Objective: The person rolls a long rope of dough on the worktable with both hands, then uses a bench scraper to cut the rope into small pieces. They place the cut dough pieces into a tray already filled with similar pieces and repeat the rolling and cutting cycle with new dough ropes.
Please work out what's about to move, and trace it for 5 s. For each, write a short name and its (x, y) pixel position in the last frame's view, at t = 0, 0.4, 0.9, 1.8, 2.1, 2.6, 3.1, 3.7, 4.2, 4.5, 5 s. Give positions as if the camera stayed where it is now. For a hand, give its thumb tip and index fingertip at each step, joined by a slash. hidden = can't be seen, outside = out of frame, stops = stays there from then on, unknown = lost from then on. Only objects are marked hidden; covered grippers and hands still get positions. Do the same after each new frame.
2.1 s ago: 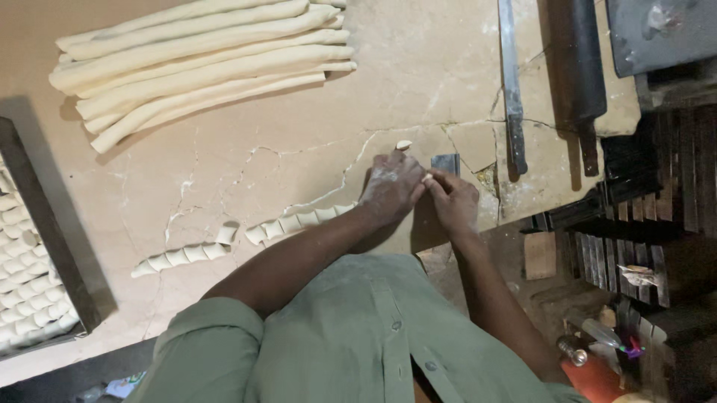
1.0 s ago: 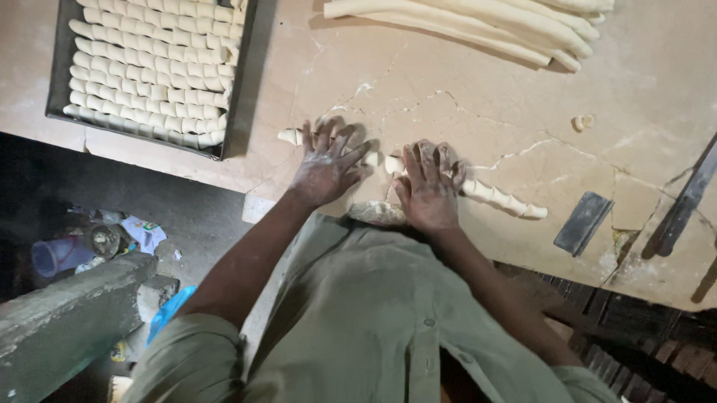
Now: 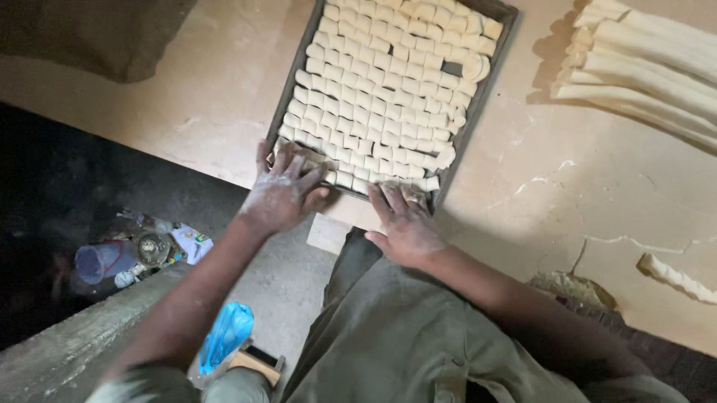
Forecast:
short segmented dough strip: (319, 170) (338, 178) (376, 190) hidden hidden hidden hidden hidden hidden hidden hidden
long segmented dough strip: (678, 280) (678, 280) (677, 278) (330, 160) (354, 168) (354, 168) (354, 168) (354, 168) (354, 168) hidden hidden
long dough rope: hidden hidden hidden hidden hidden (693, 103) (667, 125) (626, 226) (649, 214) (637, 231) (639, 232)
left hand: (328, 196)/(329, 163) (331, 194)/(326, 163) (640, 297)/(665, 271) (323, 171)/(326, 141) (315, 154)/(311, 143) (618, 218)/(658, 180) (640, 174)/(634, 143) (588, 255)/(612, 225) (659, 184)/(673, 142) (611, 218)/(620, 183) (606, 205)/(608, 166)
right hand: (372, 233)/(373, 182) (399, 240)/(401, 205) (703, 290)/outside (334, 193)/(333, 153) (391, 210)/(391, 176) (650, 250)/(686, 228) outside (626, 259)/(655, 232) (702, 180)/outside (677, 221)/(701, 191) (621, 198)/(663, 170)

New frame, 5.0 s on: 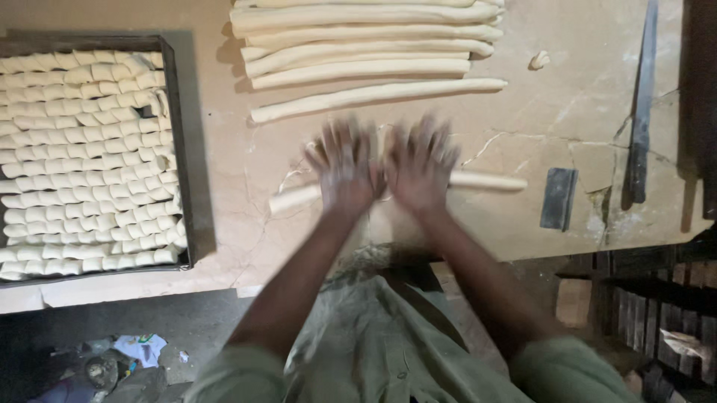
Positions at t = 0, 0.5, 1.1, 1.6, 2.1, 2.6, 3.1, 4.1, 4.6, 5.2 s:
metal bench scraper: (558, 198) (558, 198) (558, 198) (558, 198) (558, 198) (558, 187) (366, 230) (322, 207) (359, 205) (397, 209)
long dough rope: (398, 179) (401, 224) (406, 172) (407, 212) (397, 183) (391, 215) (382, 209) (368, 211) (385, 210) (385, 209)
left hand: (380, 162)/(365, 125) (337, 261)/(340, 226) (298, 150)/(275, 111) (398, 221)/(382, 190) (355, 195)/(341, 163) (369, 236)/(361, 204) (257, 221)/(253, 206) (296, 217)/(297, 191) (328, 218)/(331, 187) (367, 218)/(367, 188)
right hand: (380, 151)/(397, 110) (447, 243)/(451, 220) (458, 153)/(465, 119) (461, 217)/(464, 186) (471, 197)/(486, 159) (540, 188)/(568, 188) (373, 257)/(390, 219) (331, 220)/(342, 186) (362, 221)/(364, 191) (406, 223)/(405, 182)

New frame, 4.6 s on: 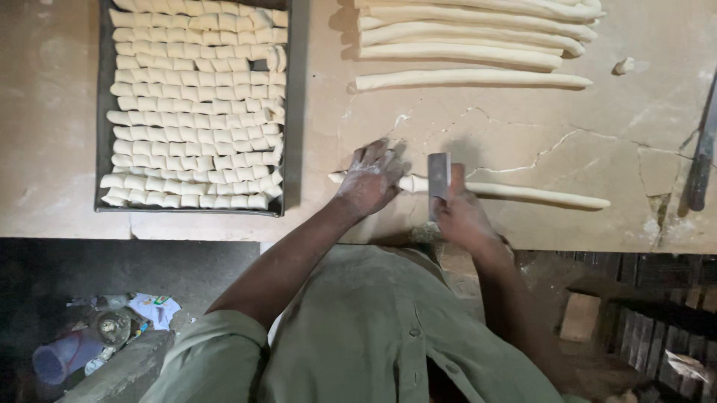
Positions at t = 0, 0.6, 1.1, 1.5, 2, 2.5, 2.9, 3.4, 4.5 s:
metal bench scraper: (439, 182) (473, 191) (503, 196) (533, 196) (557, 201) (583, 204) (616, 201) (625, 193) (625, 193)
long dough rope: (470, 188) (464, 189) (467, 189) (459, 188) (455, 188) (453, 189) (459, 189) (453, 194) (453, 194)
left hand: (401, 192)/(409, 164) (438, 198)/(441, 170) (469, 202)/(472, 173) (489, 202)/(487, 180) (517, 206)/(515, 186) (550, 209)/(548, 190) (571, 217)/(571, 190) (593, 202)/(601, 176) (608, 121)/(610, 112)
right hand: (431, 201)/(436, 172) (472, 208)/(477, 168) (499, 213)/(508, 172) (522, 210)/(536, 185) (545, 219)/(560, 195) (570, 225)/(588, 203) (599, 216)/(616, 199) (604, 194)/(607, 187) (614, 130)/(622, 112)

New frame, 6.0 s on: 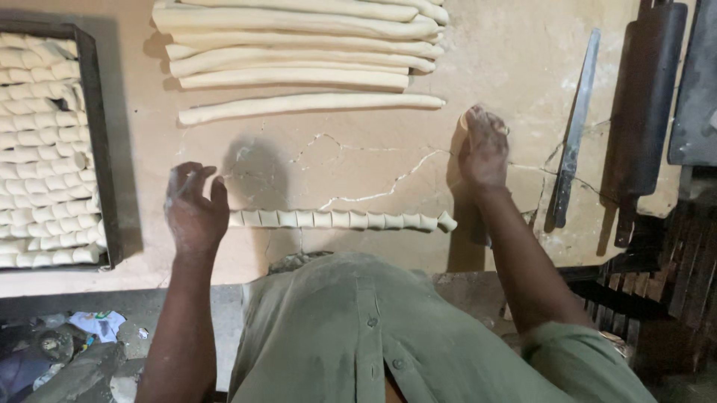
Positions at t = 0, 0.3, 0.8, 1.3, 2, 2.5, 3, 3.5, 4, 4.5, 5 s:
long dough rope: (319, 221) (319, 221) (319, 212) (200, 192) (50, 218) (21, 221) stops
long dough rope: (311, 102) (311, 102) (311, 102) (311, 102) (311, 102) (311, 102) (311, 102) (311, 102) (311, 102) (316, 105) (336, 156)
small dough lump: (467, 121) (465, 118) (370, 142) (370, 142) (370, 142) (370, 142) (370, 142) (370, 142) (170, 211) (239, 128) hidden
left hand: (217, 181)/(212, 171) (184, 140)/(178, 129) (242, 225)/(225, 185) (168, 202)/(168, 174) outside (379, 253)/(389, 220) (255, 210)/(251, 186) (69, 241)/(51, 204) (73, 209)/(56, 174) (100, 201)/(81, 167) (264, 146)/(232, 105)
right hand: (463, 122)/(466, 96) (446, 137)/(470, 102) (306, 231)/(308, 193) (228, 211)/(230, 189) (110, 243)/(104, 207) (414, 226)/(438, 204) (276, 205)/(262, 188) (211, 161)/(217, 132) (163, 221)/(156, 209) (223, 134)/(227, 90) (307, 221)/(309, 200)

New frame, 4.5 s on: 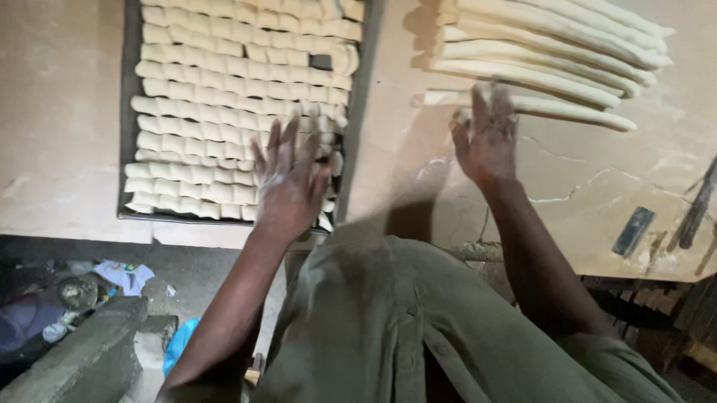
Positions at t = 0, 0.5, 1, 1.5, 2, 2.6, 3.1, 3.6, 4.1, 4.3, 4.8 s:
metal bench scraper: (634, 232) (634, 232) (634, 232) (634, 232) (634, 232) (632, 226) (518, 226) (428, 194) (459, 199) (461, 203) (492, 211)
long dough rope: (531, 106) (522, 157) (506, 190) (495, 217) (511, 158) (476, 222) (495, 204) stops
left hand: (329, 168)/(318, 130) (479, 138)/(472, 93) (501, 193)/(506, 157) (460, 249)/(475, 217) (476, 101)/(461, 51) (460, 249)/(457, 216) (399, 202)/(400, 179) (401, 202)/(404, 175) (425, 206)/(432, 185) (436, 209)/(443, 183) (467, 215)/(468, 190)
right hand: (448, 120)/(475, 78) (488, 215)/(493, 195) (502, 190)/(507, 156) (525, 240)/(539, 213) (604, 131)/(634, 107) (605, 230)/(636, 234) (504, 247)/(512, 223) (421, 212)/(436, 180) (451, 215)/(466, 186) (461, 219)/(478, 189) (489, 221)/(496, 190)

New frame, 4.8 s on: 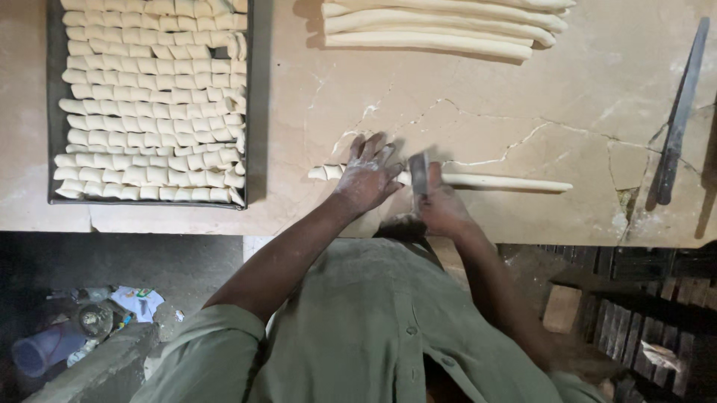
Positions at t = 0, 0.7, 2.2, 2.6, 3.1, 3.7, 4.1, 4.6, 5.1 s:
metal bench scraper: (419, 179) (469, 181) (579, 179) (589, 182) stops
long dough rope: (443, 179) (435, 178) (416, 176) (420, 175) (433, 180) (178, 145) (169, 135) stops
left hand: (399, 189)/(399, 165) (439, 191)/(438, 164) (523, 194)/(518, 177) (398, 159)/(383, 126) (375, 182)/(373, 153) (141, 154)/(135, 126) (224, 164)/(217, 125) (224, 170)/(235, 136) (410, 210)/(420, 169)
right hand: (424, 193)/(427, 161) (471, 197)/(485, 169) (566, 194)/(581, 174) (536, 191)/(544, 170) (399, 190)/(399, 161) (204, 173)/(193, 140) (267, 127)/(257, 100) (254, 194)/(243, 170) (451, 208)/(461, 194)

